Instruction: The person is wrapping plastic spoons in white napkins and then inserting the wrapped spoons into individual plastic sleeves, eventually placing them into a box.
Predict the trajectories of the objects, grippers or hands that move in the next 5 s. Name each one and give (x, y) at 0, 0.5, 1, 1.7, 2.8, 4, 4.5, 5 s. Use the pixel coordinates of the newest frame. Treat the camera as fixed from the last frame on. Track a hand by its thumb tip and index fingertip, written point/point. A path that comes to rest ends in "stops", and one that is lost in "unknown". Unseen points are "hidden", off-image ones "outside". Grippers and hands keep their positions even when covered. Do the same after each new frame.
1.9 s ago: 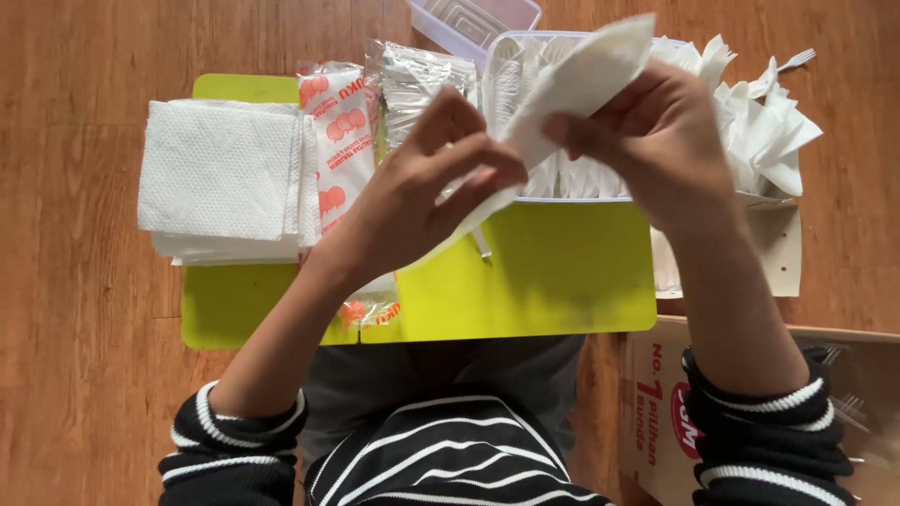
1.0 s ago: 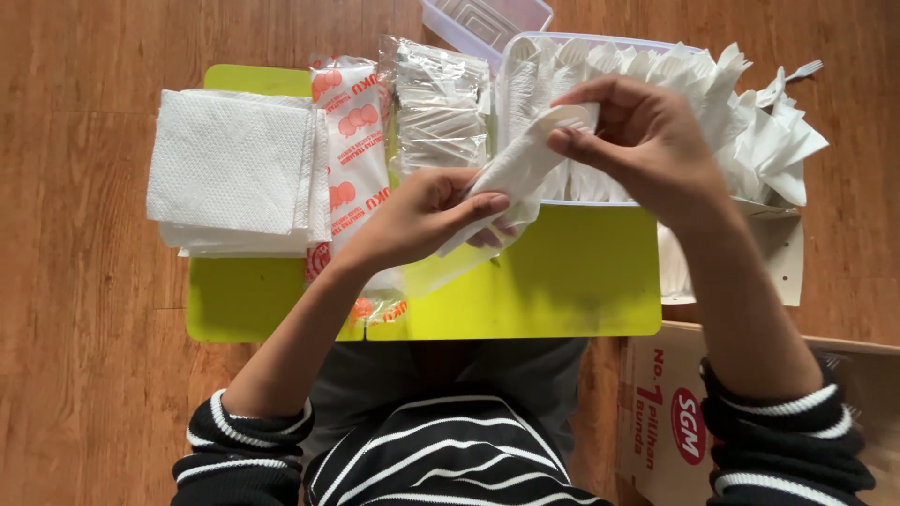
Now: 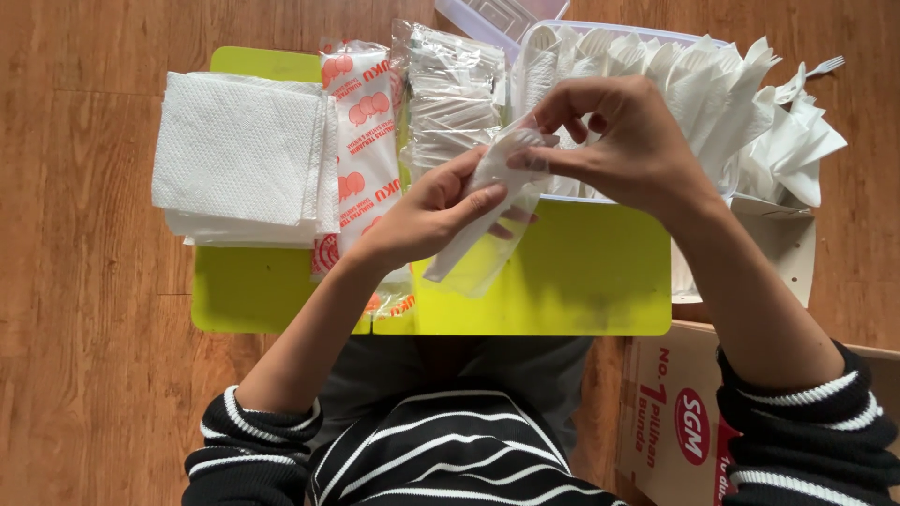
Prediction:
napkin-wrapped plastic cutlery: (481, 205) (434, 178) (422, 203) (456, 288) (480, 229) (473, 241) (470, 230) (473, 232)
clear plastic sleeve: (488, 218) (449, 188) (435, 203) (460, 293) (480, 235) (480, 251) stops
thin white wrapped straw: (501, 237) (501, 237) (497, 237) hidden (549, 184) (505, 225) (509, 213) (501, 232)
left hand: (501, 190)/(528, 156) (441, 169)/(465, 142) (417, 185)/(443, 155) (464, 268)/(502, 240) (471, 232)/(497, 205) (492, 249)/(498, 220) (487, 241)/(497, 208) (500, 257)/(505, 211)
right hand: (512, 160)/(533, 139) (575, 90)/(567, 96) (498, 249)/(506, 249) (532, 216)/(542, 201) (571, 153)/(560, 157) (520, 197)/(521, 189) (526, 179)/(529, 166) (519, 204)/(523, 195)

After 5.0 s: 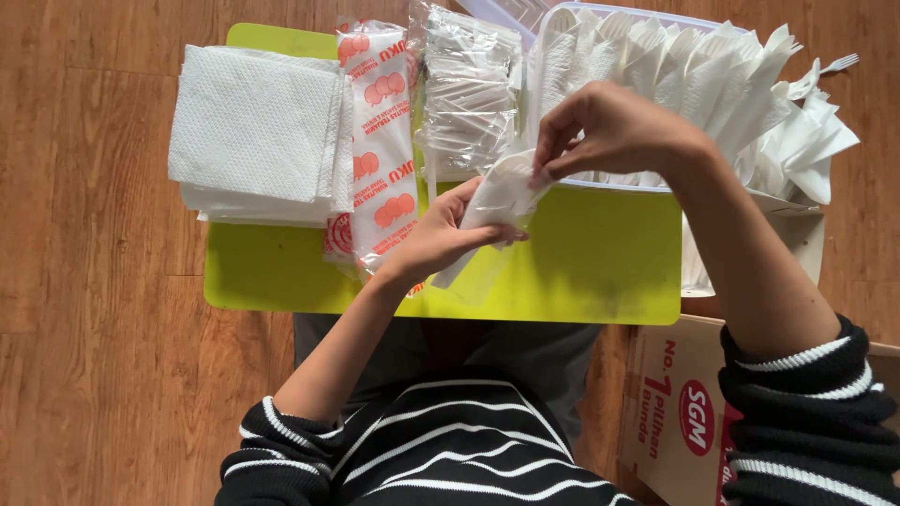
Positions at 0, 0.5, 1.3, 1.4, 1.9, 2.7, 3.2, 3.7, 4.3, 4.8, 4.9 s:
napkin-wrapped plastic cutlery: (489, 211) (485, 200) (486, 153) (478, 144) (481, 118) (672, 140) (839, 205) (687, 229) (693, 229) hidden hidden
clear plastic sleeve: (495, 225) (494, 213) (498, 160) (492, 148) (499, 123) (680, 148) (840, 210) (688, 234) (692, 233) hidden hidden
thin white wrapped straw: (517, 211) (501, 221) (494, 198) (493, 195) (488, 177) hidden hidden hidden hidden hidden hidden
left hand: (516, 235)/(521, 191) (516, 219)/(518, 179) (486, 170)/(504, 140) (485, 166)/(496, 132) (504, 155)/(508, 119) (644, 170)/(663, 152) (848, 203)/(855, 178) (680, 214)/(674, 206) (689, 200)/(687, 198) (698, 292)/(695, 283) (648, 249)/(606, 243)
right hand: (536, 183)/(540, 174) (527, 175)/(528, 158) (548, 120)/(546, 77) (547, 117)/(559, 46) (437, 237)/(442, 207) (654, 186)/(666, 174) (825, 222)/(815, 219) (704, 232)/(693, 236) (680, 247)/(680, 250) (797, 201)/(806, 185) (755, 217)/(758, 197)

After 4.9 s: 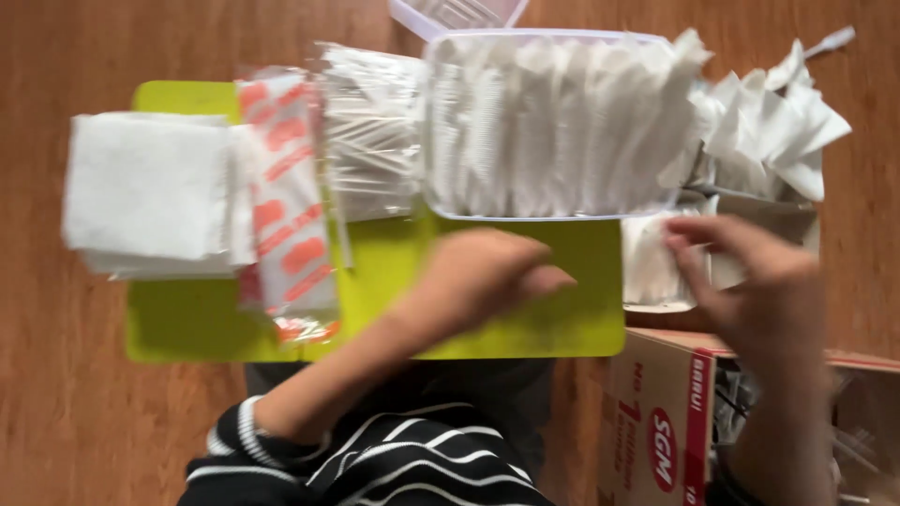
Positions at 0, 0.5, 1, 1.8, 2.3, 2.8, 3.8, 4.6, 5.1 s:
clear plastic sleeve: hidden hidden hidden hidden (302, 314) (311, 301) (398, 253) (412, 252) (398, 254)
left hand: (564, 284)/(524, 278) (315, 270)/(319, 257) (286, 295)/(305, 281) (309, 320)/(296, 278) (315, 305)/(317, 301) (302, 331)/(266, 275) (391, 229)/(402, 211) (402, 236)/(396, 224) (393, 199)/(392, 196)
right hand: (669, 248)/(670, 227) (351, 306)/(349, 297) (313, 333)/(322, 308) (302, 300)/(305, 304) (315, 322)/(312, 321) (374, 253)/(378, 248) (420, 236)/(415, 228) (412, 289)/(407, 194) (473, 190)/(473, 176)

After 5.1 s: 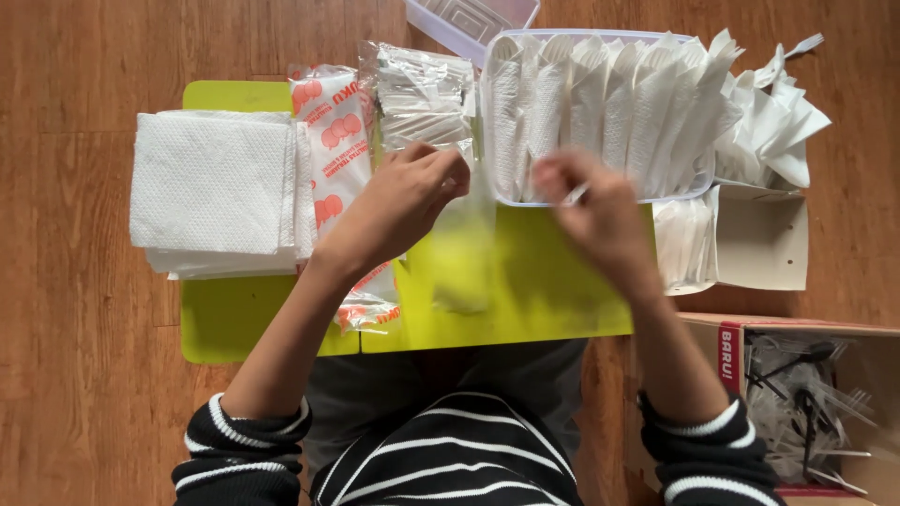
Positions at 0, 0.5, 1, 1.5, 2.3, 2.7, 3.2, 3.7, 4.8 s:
clear plastic sleeve: (463, 242) (487, 247) (521, 249) (510, 241) (463, 264) (475, 256) (469, 246) (462, 251) (461, 249)
napkin-wrapped plastic cutlery: (617, 112) (617, 112) (612, 97) (591, 107) (501, 174) (629, 104) (571, 116) (501, 167) (452, 196)
left hand: (456, 189)/(457, 186) (494, 198)/(496, 183) (516, 195)/(531, 170) (572, 169)/(574, 139) (528, 190)/(504, 218) (493, 222)/(504, 156) (486, 251)/(492, 160) (499, 211)/(425, 111) (482, 217)/(504, 212)
right hand: (536, 177)/(535, 165) (571, 122)/(603, 97) (576, 132)/(600, 110) (576, 152)/(628, 106) (548, 180)/(535, 169) (650, 113)/(670, 116) (614, 86)/(606, 91) (535, 167)/(525, 138) (525, 152)/(530, 118)

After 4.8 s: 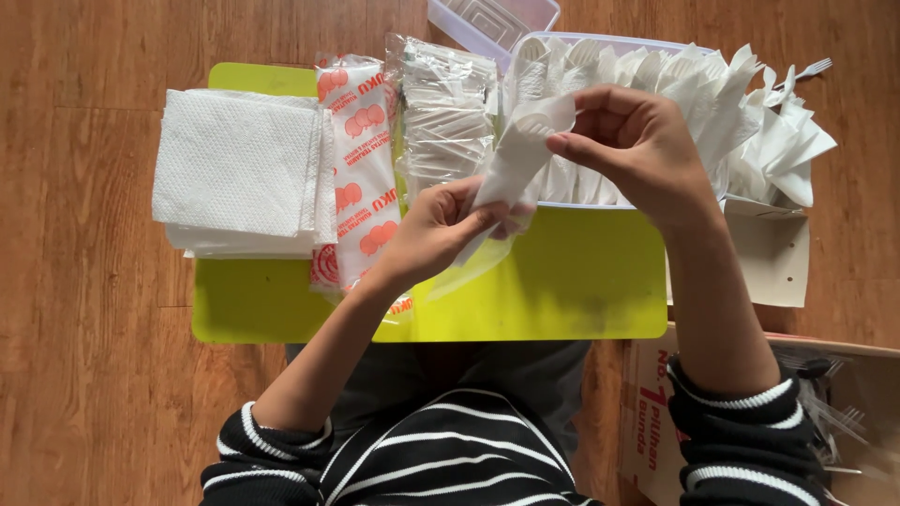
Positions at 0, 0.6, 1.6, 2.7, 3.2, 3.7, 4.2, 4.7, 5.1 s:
clear plastic sleeve: (481, 239) (490, 219) (497, 193) (309, 160) (361, 186) (434, 218) (443, 214) (450, 211) (438, 207)
napkin-wrapped plastic cutlery: (509, 171) (497, 176) (498, 176) (303, 154) (352, 176) (431, 212) (440, 212) (445, 209) (436, 204)
thin white wrapped straw: (413, 214) (413, 214) (413, 214) (413, 214) (447, 214) (572, 103) (560, 144) (497, 182) (480, 195)
left hand: (505, 208)/(526, 205) (512, 183)/(522, 142) (494, 187)/(523, 177) (305, 174)/(333, 159) (349, 191)/(380, 179) (424, 232)/(455, 220) (433, 236)/(459, 222) (438, 235)/(466, 223) (433, 223)/(464, 206)
right hand: (552, 146)/(558, 114) (518, 149)/(539, 146) (537, 133)/(538, 106) (437, 224)/(438, 225) (465, 249)/(465, 241) (628, 72)/(623, 85) (606, 105)/(608, 104) (525, 169)/(516, 164) (499, 175)/(500, 171)

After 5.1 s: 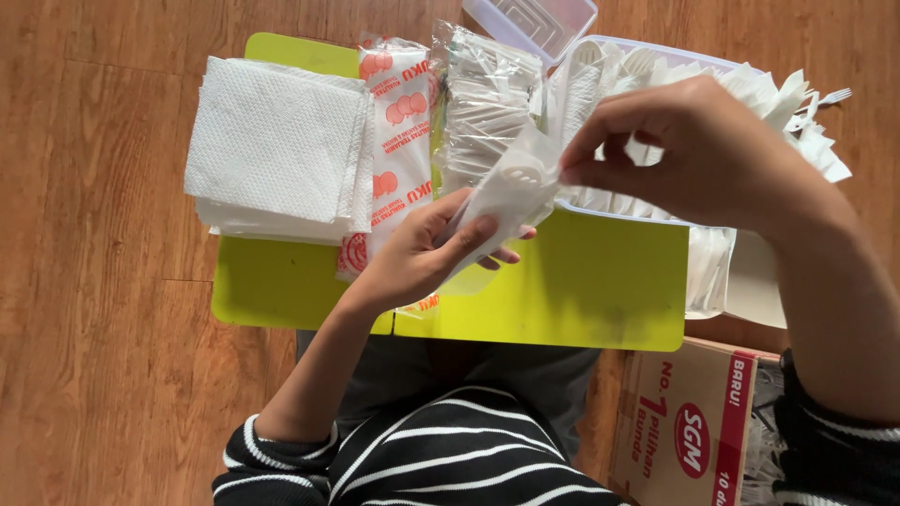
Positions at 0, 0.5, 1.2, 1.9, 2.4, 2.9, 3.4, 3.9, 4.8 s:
clear plastic sleeve: (495, 208) (494, 181) (491, 171) (483, 173) (504, 182) (535, 168) (542, 173) (545, 179) (583, 223)
napkin-wrapped plastic cutlery: (492, 204) (486, 176) (487, 171) (479, 165) (504, 166) (524, 156) (528, 162) (534, 167) (577, 213)
thin white wrapped straw: (541, 200) hidden hidden hidden hidden hidden hidden hidden (565, 256)
left hand: (492, 224)/(517, 208) (479, 206)/(496, 197) (480, 198)/(493, 191) (484, 179)/(498, 182) (507, 180)/(507, 199) (490, 184)/(478, 215) (505, 190)/(463, 212) (500, 227)/(497, 212) (552, 250)/(579, 223)
right hand: (565, 181)/(567, 178) (563, 160)/(598, 117) (559, 170)/(566, 163) (533, 170)/(520, 166) (525, 200)/(510, 217) (553, 195)/(531, 184) (543, 197)/(545, 205) (545, 206)/(539, 194) (656, 226)/(669, 215)

